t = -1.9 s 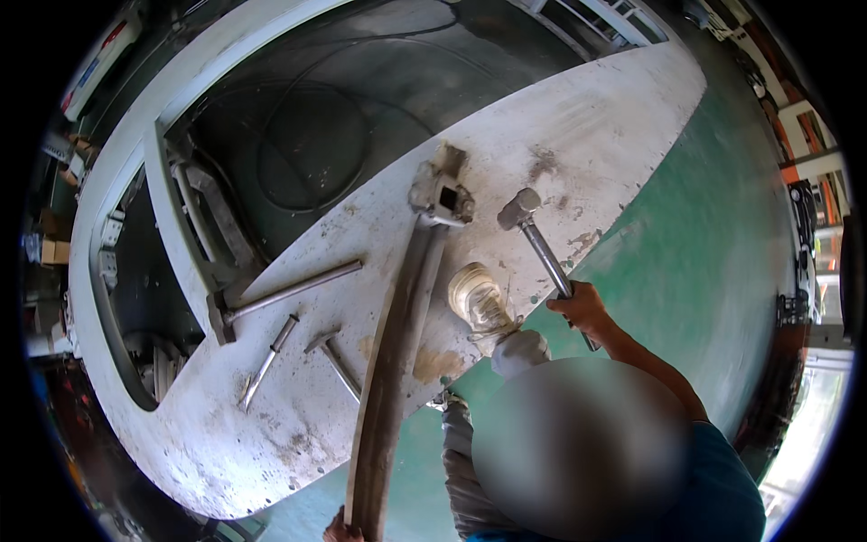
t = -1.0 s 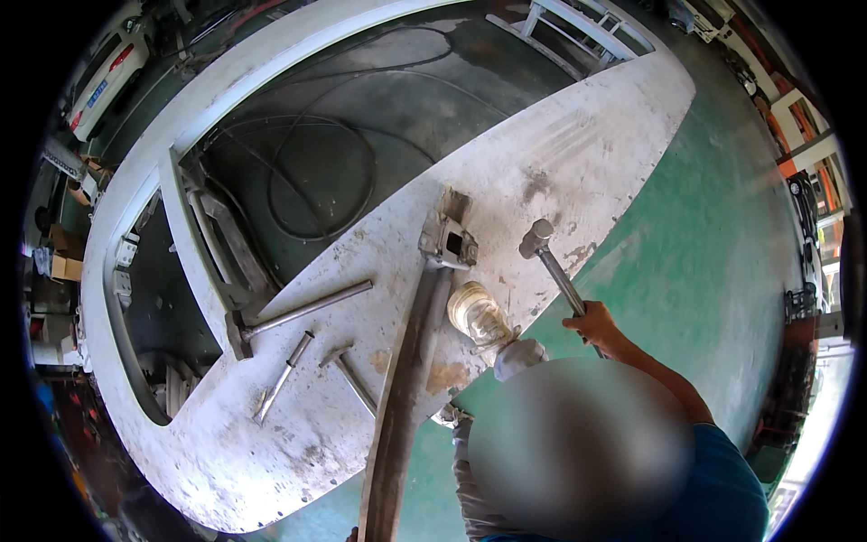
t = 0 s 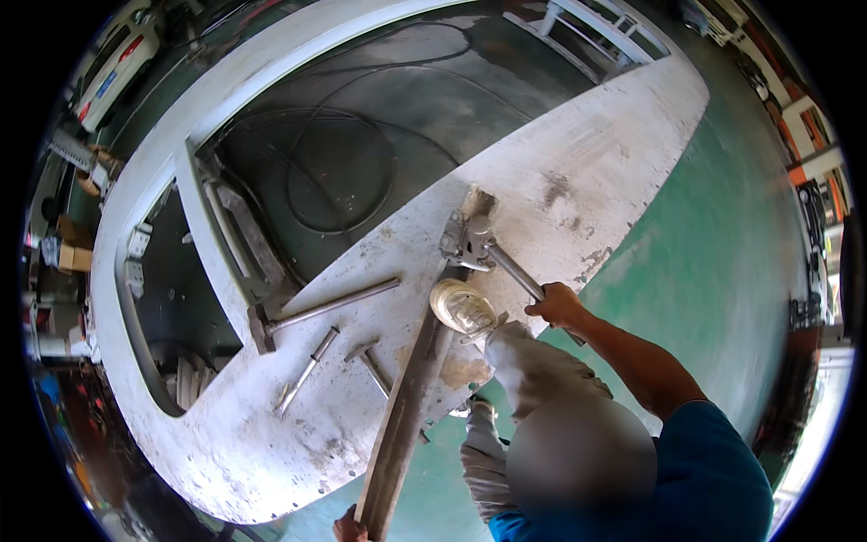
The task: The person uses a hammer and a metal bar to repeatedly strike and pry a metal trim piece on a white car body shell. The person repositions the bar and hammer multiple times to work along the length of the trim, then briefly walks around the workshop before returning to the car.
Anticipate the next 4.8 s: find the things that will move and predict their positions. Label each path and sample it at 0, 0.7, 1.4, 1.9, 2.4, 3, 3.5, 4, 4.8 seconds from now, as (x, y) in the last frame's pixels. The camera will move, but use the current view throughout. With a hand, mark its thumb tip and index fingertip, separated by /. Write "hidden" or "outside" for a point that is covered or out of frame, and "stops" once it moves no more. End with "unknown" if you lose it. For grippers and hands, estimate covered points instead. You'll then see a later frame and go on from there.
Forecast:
short sledgehammer with steel handle: (512, 268) (499, 244) (466, 200) (467, 211) (471, 200) (477, 185) outside (469, 178) (439, 236)
curved metal bumper beam with bracket: (420, 366) (422, 357) (420, 362) (426, 355) (424, 367) (417, 358) (412, 361) (403, 359) (389, 365)
left hand: (360, 515)/(354, 505) (362, 510)/(358, 501) (366, 523)/(366, 518) (362, 511)/(364, 510) (362, 517)/(364, 518) (355, 515)/(361, 515) (353, 515)/(358, 517) (352, 516)/(352, 518) (352, 535)/(356, 532)
right hand: (528, 311)/(544, 310) (520, 286)/(535, 284) (484, 254)/(503, 260) (483, 259)/(498, 262) outside (504, 246)/(522, 248) (572, 45)/(570, 52) (492, 239)/(508, 241) (473, 288)/(482, 275)

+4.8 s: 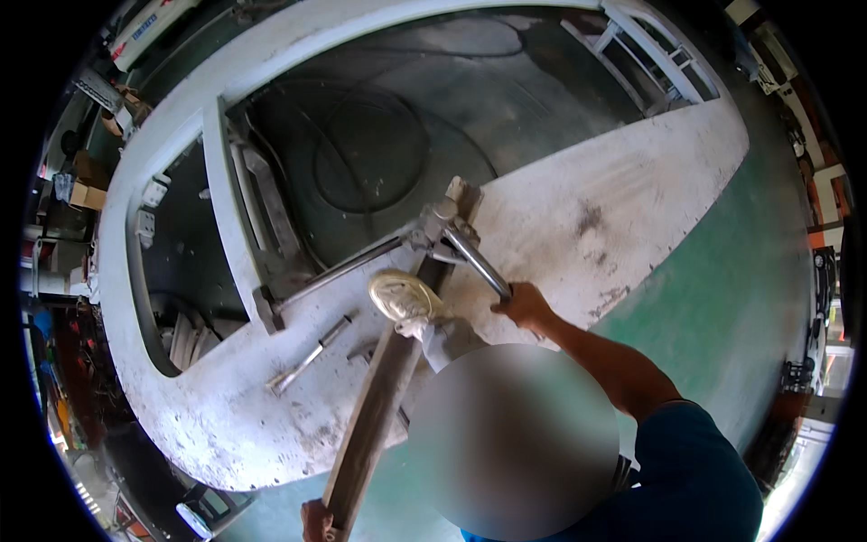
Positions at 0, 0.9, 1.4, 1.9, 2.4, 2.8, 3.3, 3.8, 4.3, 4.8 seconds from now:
short sledgehammer with steel handle: (471, 255) (486, 242) (520, 296) (546, 284) (540, 292) stops
curved metal bumper beam with bracket: (393, 363) (401, 353) (386, 362) (380, 351) (381, 345) (385, 340) (396, 341) (397, 323) (405, 324) (397, 326)
left hand: (330, 520)/(334, 518) (334, 498)/(338, 498) (351, 514)/(350, 512) (351, 510)/(351, 503) (357, 508)/(354, 504) (377, 495)/(360, 485) (392, 508)/(374, 498) (388, 525)/(359, 514) (313, 488)/(284, 486) (291, 457)/(255, 449)
right hand: (494, 311)/(504, 299) (501, 289)/(512, 286) (523, 349)/(533, 349) (536, 328)/(542, 329) (553, 358)/(560, 351) (629, 377)/(632, 380) (384, 330)/(407, 338) (403, 337)/(400, 335) (407, 345)/(397, 332) (404, 346)/(398, 341)

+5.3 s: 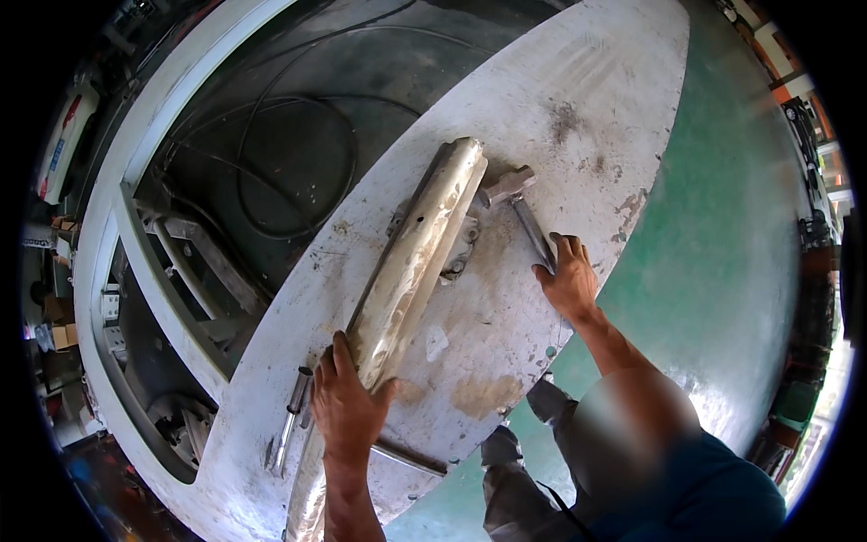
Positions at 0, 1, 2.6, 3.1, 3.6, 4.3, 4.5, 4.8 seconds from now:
short sledgehammer with steel handle: (528, 222) (611, 272) (680, 281) (622, 315) (579, 338) (591, 359) (697, 307) (698, 374)
curved metal bumper beam with bracket: (366, 346) (450, 351) (430, 360) (436, 366) (443, 370) (444, 378) (442, 375) (444, 370)
left hand: (391, 387)/(337, 334) (442, 402)/(403, 369) (437, 400)/(394, 372) (443, 401)/(402, 374) (448, 405)/(409, 377) stops
right hand: (543, 264)/(555, 236) (616, 305)/(609, 309) (656, 320)/(623, 324) (628, 336)/(601, 359) (579, 349)/(565, 376) (592, 364)/(581, 392) (695, 328)/(655, 345) (694, 398)/(656, 395)

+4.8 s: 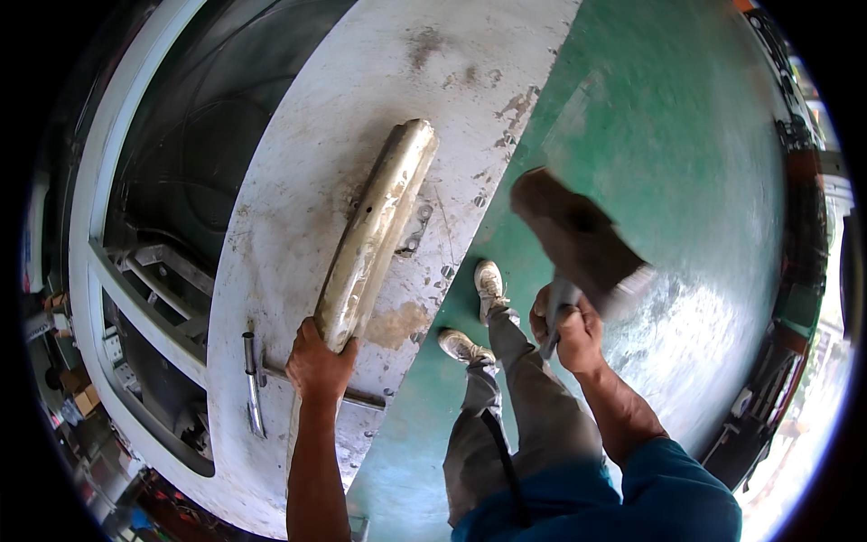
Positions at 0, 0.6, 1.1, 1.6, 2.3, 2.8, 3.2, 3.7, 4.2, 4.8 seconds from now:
short sledgehammer with steel handle: (569, 278) (561, 336) (520, 318) (504, 312) (477, 317) (586, 342) (546, 325) (499, 316) (528, 351) (489, 360)
curved metal bumper beam with bracket: (341, 309) (388, 319) (376, 315) (382, 319) (392, 329) (392, 327) (400, 328) (411, 334) (398, 325) (372, 311)
left hand: (352, 343)/(314, 324) (391, 370)/(359, 330) (384, 365)/(351, 329) (387, 361)/(360, 331) (398, 359)/(363, 332) (400, 358)/(366, 328) (403, 361)/(373, 332) (414, 368)/(380, 337) (394, 359)/(373, 329) (375, 353)/(360, 323)
right hand: (573, 309)/(540, 306) (557, 347)/(556, 370) (517, 341)/(522, 346) (496, 333)/(505, 343) (461, 335)/(468, 346) (549, 333)/(536, 334) (521, 345)/(528, 360) (481, 331)/(489, 338) (512, 366)/(516, 376) (477, 380)/(481, 387)

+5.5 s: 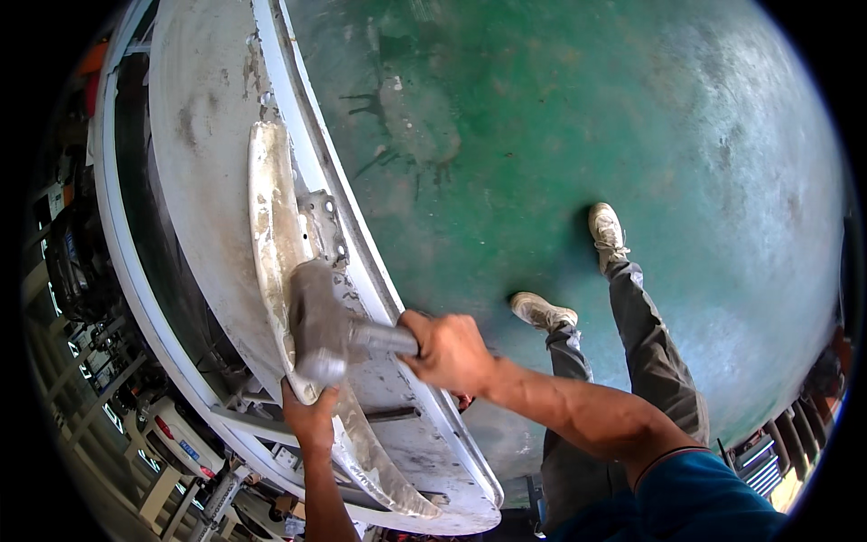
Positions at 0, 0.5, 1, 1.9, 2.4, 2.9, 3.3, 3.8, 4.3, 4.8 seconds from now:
short sledgehammer with steel handle: (373, 337) (463, 286) (461, 288) (532, 286) (501, 284) (500, 271) (536, 213) (361, 272) (367, 267) hidden
curved metal bumper beam with bracket: (290, 339) (313, 351) (322, 371) (350, 419) (330, 379) (326, 341) (311, 345) (305, 352) stops
left hand: (332, 385)/(308, 368) (338, 381)/(303, 368) (332, 376)/(306, 366) (339, 382)/(314, 365) (349, 377)/(313, 364) (347, 387)/(308, 367) (329, 386)/(293, 367) (327, 384)/(291, 367) (321, 374)/(291, 362) (326, 376)/(295, 363)
right hand: (401, 349)/(411, 335) (457, 322)/(475, 319) (450, 317)/(472, 322) (525, 299)/(540, 302) (496, 298)/(505, 304) (489, 297)/(503, 299) (523, 240)/(536, 249) (360, 315)/(387, 304) (368, 303)/(392, 293) (69, 379)/(84, 379)

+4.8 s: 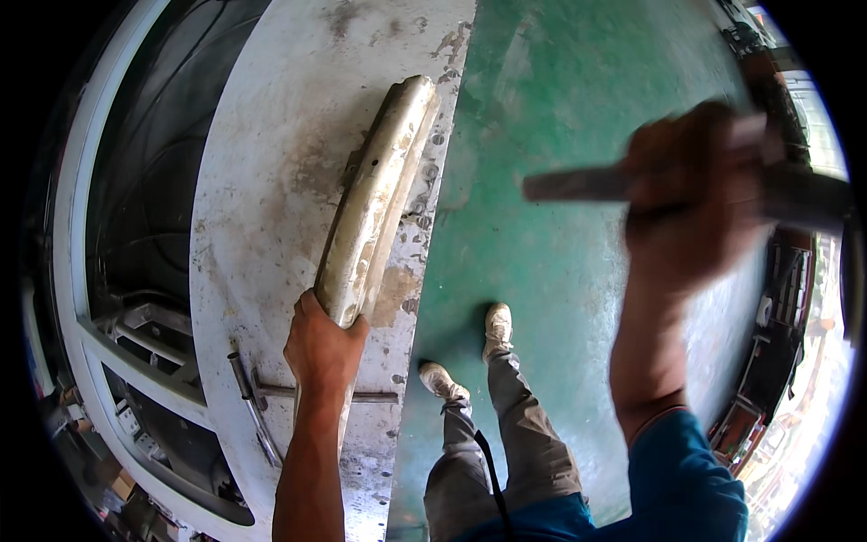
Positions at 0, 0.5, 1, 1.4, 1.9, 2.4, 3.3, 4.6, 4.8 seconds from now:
short sledgehammer with steel handle: (738, 190) (500, 194) (460, 257) (487, 335) (523, 362) (576, 355) (547, 359) (510, 391) (446, 455)
curved metal bumper beam with bracket: (344, 287) (340, 283) (340, 283) (340, 279) (333, 268) (315, 280) (233, 309) (260, 330) (260, 330)
left hand: (357, 321)/(315, 296) (356, 314)/(316, 284) (351, 314)/(307, 282) (347, 317)/(311, 288) (334, 324)/(308, 295) (317, 396)/(268, 380) (237, 405)/(233, 392) (436, 450)/(412, 432) (465, 444)/(470, 432)
right hand: (663, 133)/(648, 140) (473, 243)/(494, 249) (459, 289)/(474, 289) (473, 364)/(487, 371) (511, 378)/(519, 385) (562, 363)/(566, 370) (536, 377)/(540, 383) (515, 427)/(525, 415) (486, 477)/(491, 456)

